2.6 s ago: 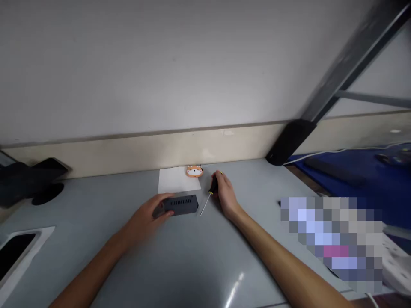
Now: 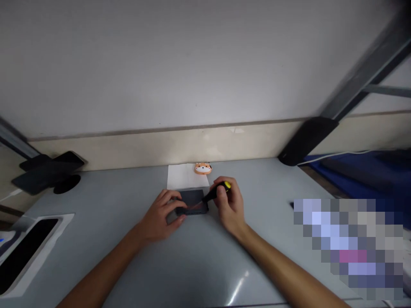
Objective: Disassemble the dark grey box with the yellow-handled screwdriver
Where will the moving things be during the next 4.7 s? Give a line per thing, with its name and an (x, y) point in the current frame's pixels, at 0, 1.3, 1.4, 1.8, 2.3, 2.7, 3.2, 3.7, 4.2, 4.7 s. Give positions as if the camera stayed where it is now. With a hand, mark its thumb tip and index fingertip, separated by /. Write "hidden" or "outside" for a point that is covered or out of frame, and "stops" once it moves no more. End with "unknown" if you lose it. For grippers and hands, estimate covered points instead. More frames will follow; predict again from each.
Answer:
yellow and black screwdriver: (213, 193) (228, 179) (229, 178) (225, 180) (214, 191) (210, 192) (209, 205) (215, 199) (223, 187) (212, 189)
dark grey box cover: (192, 202) (190, 203) (190, 203) (189, 203) (182, 217) (181, 217) (181, 217) (181, 216) (192, 222) (193, 222)
box base with green circuit board: (192, 204) (190, 205) (190, 205) (189, 206) (182, 219) (181, 219) (181, 219) (181, 219) (192, 224) (193, 224)
small black screw: (187, 209) (178, 181) stops
small black screw: hidden hidden hidden hidden hidden hidden hidden (201, 221) (202, 200) (187, 202)
left hand: (183, 215)/(187, 209) (178, 177)/(173, 184) (176, 178)/(173, 187) (184, 206)/(181, 200) (175, 202)/(181, 202) (176, 199)/(180, 203) (178, 202)/(180, 204) (179, 208)/(181, 202) (186, 211)/(191, 204) (186, 206)/(189, 204)
right hand: (218, 187)/(215, 184) (238, 167)/(232, 169) (239, 167)/(233, 169) (231, 172)/(228, 172) (214, 187)/(213, 183) (210, 189)/(209, 185) (208, 194)/(208, 193) (215, 189)/(215, 191) (228, 179)/(227, 178) (217, 183)/(215, 180)

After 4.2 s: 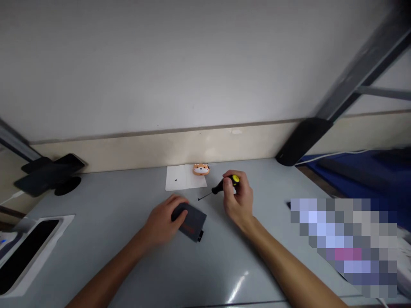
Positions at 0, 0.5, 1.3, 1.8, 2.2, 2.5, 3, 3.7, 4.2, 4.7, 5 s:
yellow and black screwdriver: (220, 187) (208, 188) (217, 181) (220, 179) (224, 191) (220, 196) (222, 196) (202, 207) (211, 198) (213, 188) (206, 192)
dark grey box cover: (190, 222) (191, 222) (191, 222) (191, 222) (192, 220) (196, 216) (195, 214) (192, 212) (201, 204) (209, 203) (206, 206)
box base with green circuit board: (190, 223) (191, 223) (191, 223) (191, 223) (190, 222) (194, 217) (193, 215) (183, 215) (178, 208) (181, 206) (181, 206)
small black screw: (199, 199) (185, 202) (175, 179) stops
left hand: (184, 211)/(189, 204) (184, 205)/(187, 204) (177, 180)/(175, 182) (177, 203)/(181, 195) (185, 244)/(197, 210) (188, 232)/(197, 206) (187, 228)/(195, 205) (190, 232)/(191, 199) (176, 220)/(182, 196) (180, 216)/(185, 195) (179, 215)/(182, 193)
right hand: (224, 179)/(224, 178) (214, 183)/(212, 180) (224, 173)/(221, 173) (228, 171)/(225, 171) (222, 178)/(224, 182) (217, 186)/(219, 188) (218, 185)/(220, 189) (198, 207)/(198, 203) (211, 191)/(211, 192) (218, 181)/(217, 181) (206, 189)/(206, 188)

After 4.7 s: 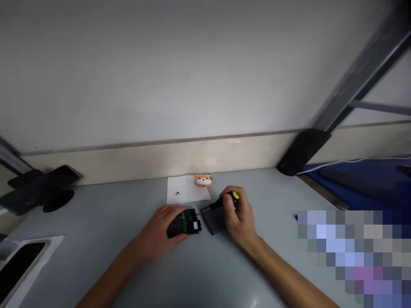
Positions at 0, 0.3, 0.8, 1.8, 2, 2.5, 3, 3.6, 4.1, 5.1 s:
yellow and black screwdriver: (219, 203) (212, 207) (202, 199) (200, 196) (206, 194) (204, 193) stops
left hand: (183, 235)/(188, 210) (181, 234)/(185, 207) (186, 232)/(190, 209) (188, 230)/(191, 221) stops
right hand: (224, 196)/(222, 195) (212, 204)/(211, 203) (205, 196)/(197, 184) (208, 182)/(202, 189) (215, 177)/(209, 187) (213, 177)/(204, 184) (207, 178)/(202, 185) (212, 172)/(203, 182) (211, 175)/(206, 183) (210, 177)/(203, 180)

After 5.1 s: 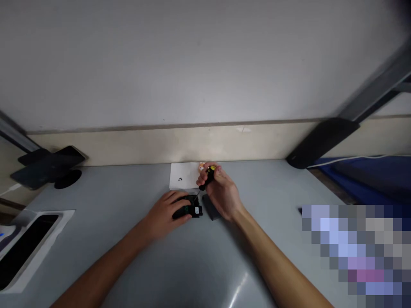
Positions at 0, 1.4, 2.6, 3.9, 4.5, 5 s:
right hand: (216, 166)/(208, 168) (216, 168)/(212, 172) (221, 164)/(210, 171) (209, 167)/(202, 173) (215, 165)/(203, 176) (216, 163)/(205, 174)

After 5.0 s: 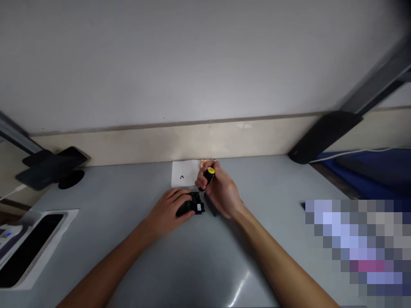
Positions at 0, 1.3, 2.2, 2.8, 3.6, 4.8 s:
left hand: (193, 211)/(194, 204) (193, 211)/(195, 196) stops
right hand: (217, 160)/(206, 170) (213, 169)/(205, 180) (214, 169)/(207, 179) (213, 170)/(205, 180) (214, 169)/(206, 179) (215, 169)/(206, 177)

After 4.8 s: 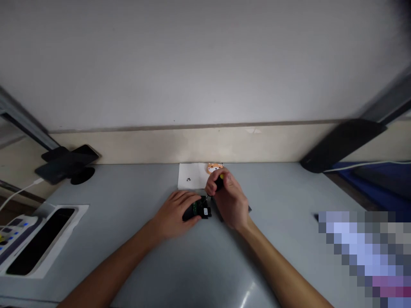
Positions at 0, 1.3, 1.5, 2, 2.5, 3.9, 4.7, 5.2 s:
yellow and black screwdriver: (218, 183) (217, 184) (218, 184) (218, 184) (218, 185) (207, 189) (226, 182) (249, 178)
small black screw: hidden hidden hidden hidden hidden hidden (194, 197) (207, 183)
left hand: (199, 217)/(203, 200) (199, 216)/(203, 200) (198, 215)/(203, 200) (198, 216)/(204, 199) (198, 216)/(203, 200) (173, 192)/(180, 193) (188, 197)/(190, 198) (208, 182)/(206, 182)
right hand: (225, 174)/(216, 181) (224, 174)/(214, 183) (224, 174)/(214, 184) (224, 174)/(216, 184) (224, 174)/(216, 184) (218, 180)/(213, 186) (244, 168)/(237, 173) (254, 168)/(251, 172)

